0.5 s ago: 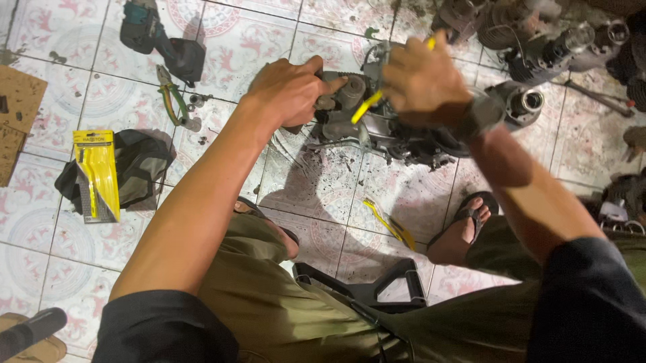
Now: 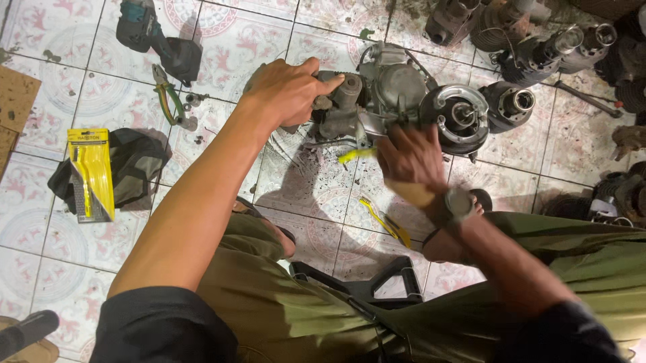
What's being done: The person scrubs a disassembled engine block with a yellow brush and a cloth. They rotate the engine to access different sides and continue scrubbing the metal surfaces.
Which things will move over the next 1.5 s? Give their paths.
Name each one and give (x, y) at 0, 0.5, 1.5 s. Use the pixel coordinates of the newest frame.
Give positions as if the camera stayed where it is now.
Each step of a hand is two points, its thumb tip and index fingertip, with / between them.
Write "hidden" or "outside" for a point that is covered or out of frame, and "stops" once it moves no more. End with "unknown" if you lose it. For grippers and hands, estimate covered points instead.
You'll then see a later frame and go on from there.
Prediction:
yellow wire brush: (369, 153) (367, 138) (361, 147)
right hand: (383, 147)/(383, 149) (381, 138)/(375, 135) (373, 149)/(378, 157)

